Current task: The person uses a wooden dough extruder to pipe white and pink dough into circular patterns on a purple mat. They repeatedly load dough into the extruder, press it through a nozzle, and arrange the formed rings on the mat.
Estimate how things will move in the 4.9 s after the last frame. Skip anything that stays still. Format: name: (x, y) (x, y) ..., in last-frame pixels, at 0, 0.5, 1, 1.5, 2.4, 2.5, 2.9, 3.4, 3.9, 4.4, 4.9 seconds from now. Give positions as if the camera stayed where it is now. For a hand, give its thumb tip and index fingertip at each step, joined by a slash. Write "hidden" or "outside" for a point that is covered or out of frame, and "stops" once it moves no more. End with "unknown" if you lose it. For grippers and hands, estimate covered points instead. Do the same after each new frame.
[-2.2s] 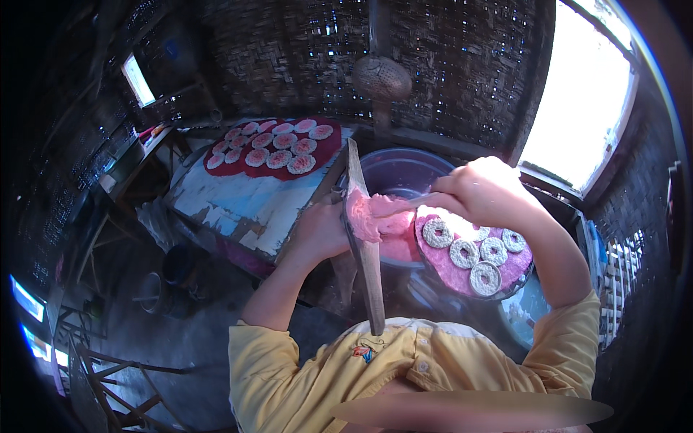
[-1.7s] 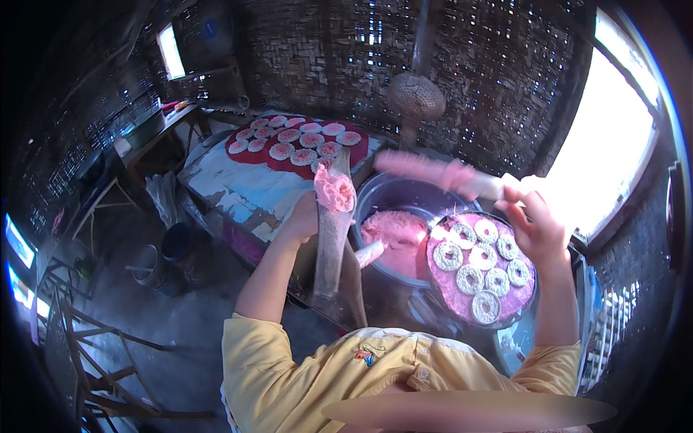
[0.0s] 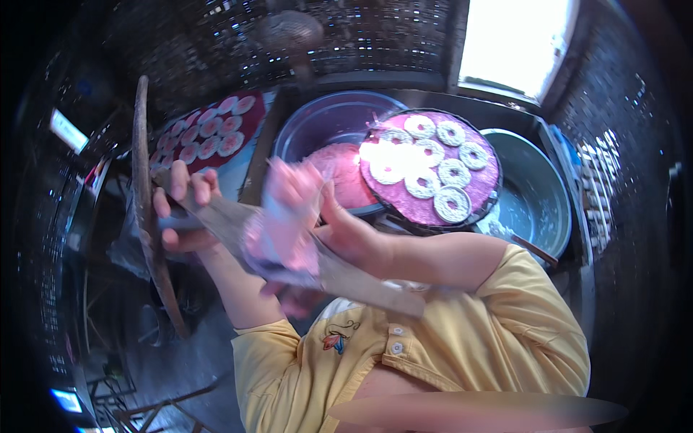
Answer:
wooden extruder handle with metal nozzle: (146, 216) (384, 184) (452, 193) (484, 172) (469, 172) (471, 174) (451, 152) (437, 154) (403, 131) (390, 132) (403, 105)
wooden extruder plunger with white shaft: (284, 249) (507, 158) (499, 168) (525, 145) (482, 144) (484, 148) (472, 130) (449, 129) (414, 109) (401, 114) (413, 90)
left hand: (164, 240)/(163, 211) (400, 204)/(401, 176) (459, 214)/(465, 184) (476, 166)/(484, 115) (366, 99)/(393, 96) (369, 103)/(396, 104) (344, 75)/(374, 80) (331, 96)/(352, 99) (298, 76)/(323, 78) (286, 95)/(309, 89) (310, 69)/(338, 47)
right hand: (332, 185)/(279, 233) (497, 192)/(496, 110) (491, 227)/(504, 170) (557, 215)/(493, 191) (523, 169)/(494, 181) (525, 173)/(497, 184) (507, 153)/(487, 168) (484, 145)/(470, 160) (458, 129)/(447, 146) (440, 131)/(439, 142) (444, 96)/(444, 124)

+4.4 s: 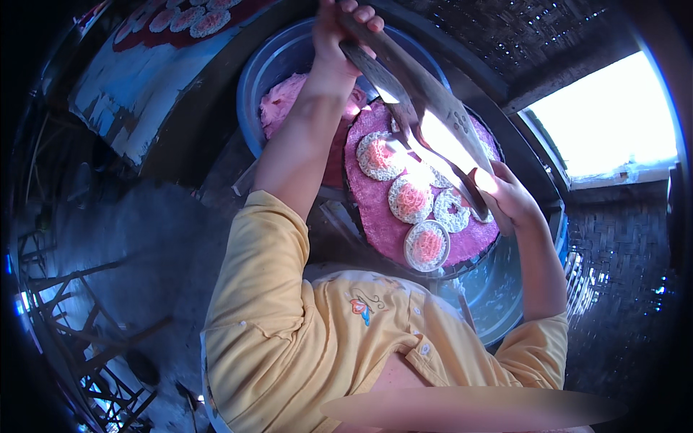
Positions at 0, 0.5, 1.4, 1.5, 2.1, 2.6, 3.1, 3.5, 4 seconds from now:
wooden extruder handle with metal nozzle: (415, 124) (454, 101) (480, 108) (482, 110) (484, 102) (469, 144) (488, 156) (482, 195) (502, 192)
wooden extruder plunger with white shaft: (446, 114) (481, 95) (507, 102) (505, 106) (506, 101) (488, 143) (509, 152) (501, 193) (520, 191)
left hand: outside/(345, 2) outside outside outside/(461, 6) outside (398, 13)/(446, 28) outside/(493, 22) (435, 52)/(482, 77) (460, 32)/(518, 64)
right hand: (476, 170)/(461, 171) (510, 133)/(482, 156) (536, 142)/(514, 166) (529, 141)/(512, 164) (528, 149)/(507, 157) (514, 183)/(498, 203) (525, 204)/(502, 207) (519, 235)/(500, 246) (528, 238)/(511, 237)

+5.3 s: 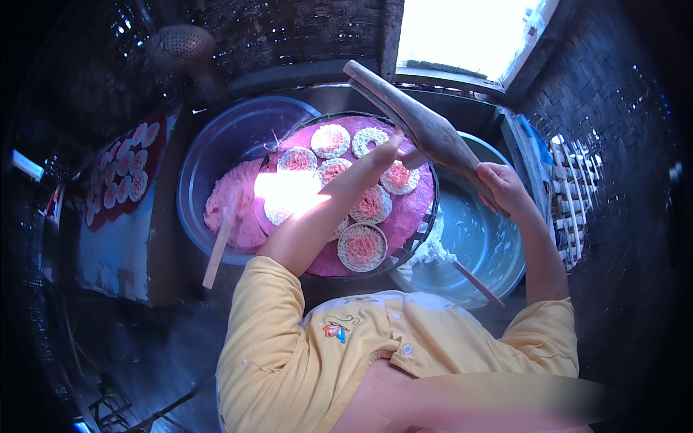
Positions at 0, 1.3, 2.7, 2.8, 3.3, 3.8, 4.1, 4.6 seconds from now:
wooden extruder handle with metal nozzle: (417, 137) (288, 285) (111, 300) (111, 300) (116, 296) (183, 263) (194, 258) (175, 245)
wooden extruder plunger with white shaft: (435, 132) (238, 203) (159, 293) (158, 294) (162, 298) (182, 276) (190, 281) (205, 286)
wooden spatula with pink dough: (221, 240) (221, 240) (272, 224) (268, 223) (235, 205) (227, 233) (199, 227) (186, 230)
left hand: (408, 122)/(419, 143) (268, 271)/(271, 241) (128, 303)/(120, 282) (128, 303)/(121, 283) (136, 295)/(125, 279) (186, 269)/(175, 236) (196, 273)/(184, 236) (178, 246)/(170, 218)
right hand: (478, 163)/(476, 186) (259, 278)/(251, 236) (253, 225)/(259, 228) (249, 224)/(252, 228) (231, 218)/(232, 224) (241, 251)/(222, 233) (201, 253)/(178, 231) (185, 240)/(190, 206)

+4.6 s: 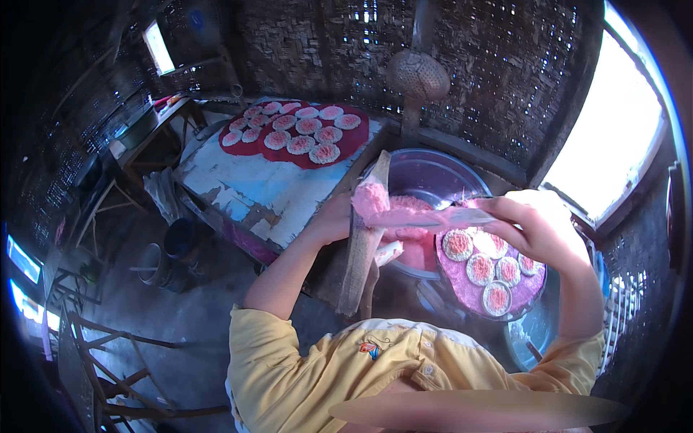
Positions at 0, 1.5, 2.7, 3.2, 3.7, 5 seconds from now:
wooden extruder handle with metal nozzle: (366, 222) (383, 202) (286, 198) (437, 248) (487, 267) (539, 216)
wooden extruder plunger with white shaft: (370, 271) (404, 253) (386, 275) (539, 249) (531, 263) (554, 207)
wooden spatula with pink dough: (455, 218) (429, 184) hidden hidden (420, 260) (420, 260)
left hand: (374, 225)/(373, 199) (378, 193)/(376, 179) (307, 227)/(323, 172) (443, 273)/(453, 242) (491, 281)/(502, 262) (496, 137)/(511, 147)
right hand: (493, 222)/(495, 206) (448, 208)/(454, 200) (456, 246)/(382, 254) (505, 294)/(542, 232) (507, 311)/(538, 266) (570, 235)/(554, 247)

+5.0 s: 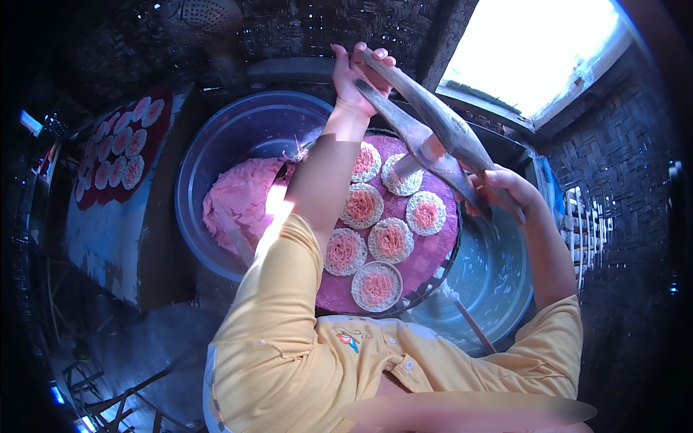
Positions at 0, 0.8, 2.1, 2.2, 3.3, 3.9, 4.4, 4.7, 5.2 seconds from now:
wooden extruder handle with metal nozzle: (428, 149) (390, 153) (207, 344) (208, 347) (229, 275) (218, 278) (207, 281) stops
wooden extruder plunger with white shaft: (455, 132) (434, 134) (222, 332) (224, 332) (249, 282) (243, 281) (237, 280) stops
purple mat with dough rings: (374, 216) (374, 216) (374, 216) (374, 216) (374, 216) (365, 205) (364, 203) (377, 194) (122, 179)
white plastic ring mold: (377, 287) (377, 287) (381, 282) (382, 281) (293, 294) stops
left hand: (331, 45)/(358, 51) (388, 164)/(392, 135) (222, 352)/(226, 335) (223, 351)/(227, 334) (224, 278)/(218, 261) (257, 195)/(255, 185) (287, 173)/(279, 173) (289, 167)/(288, 162) (72, 193)/(72, 186)
right hand: (490, 176)/(466, 188) (484, 231)/(429, 197) (410, 272)/(416, 268) (412, 272)/(418, 267) (334, 320)/(338, 314) (447, 234)/(461, 240) (444, 226)/(450, 208) (459, 213)/(465, 179) (152, 157)/(144, 123)

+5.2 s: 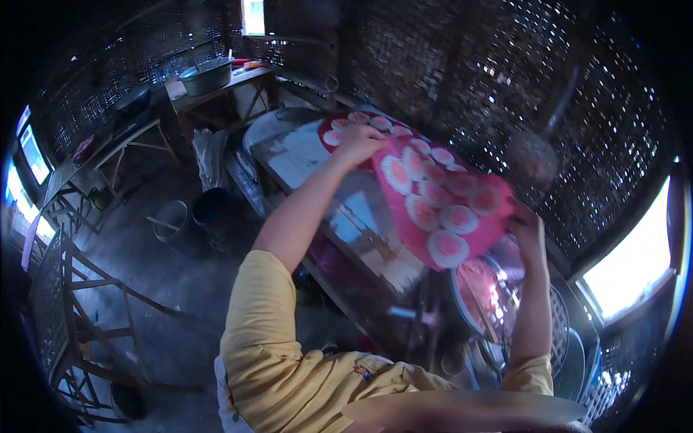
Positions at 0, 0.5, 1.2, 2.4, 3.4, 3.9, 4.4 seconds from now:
purple mat with dough rings: (442, 197) (339, 154) (330, 152) stops
white plastic ring mold: (452, 360) (452, 360) (452, 360) (452, 360) (452, 360) (451, 360) (520, 350)
plain purple mat: hidden (316, 248) (332, 250) (532, 286) (527, 329) (534, 334) (534, 334)
left hand: (385, 145)/(380, 139) (289, 135)/(283, 136) (317, 239)/(306, 239) (552, 314)/(560, 298) (492, 357)/(500, 337) (426, 329)/(424, 320) (438, 332)/(438, 324)
right hand: (507, 223)/(509, 198) (392, 150)/(395, 137) (496, 261)/(501, 251) (562, 307)/(576, 284) (570, 349)/(582, 341) (445, 379)/(445, 367) (509, 377)/(511, 367)

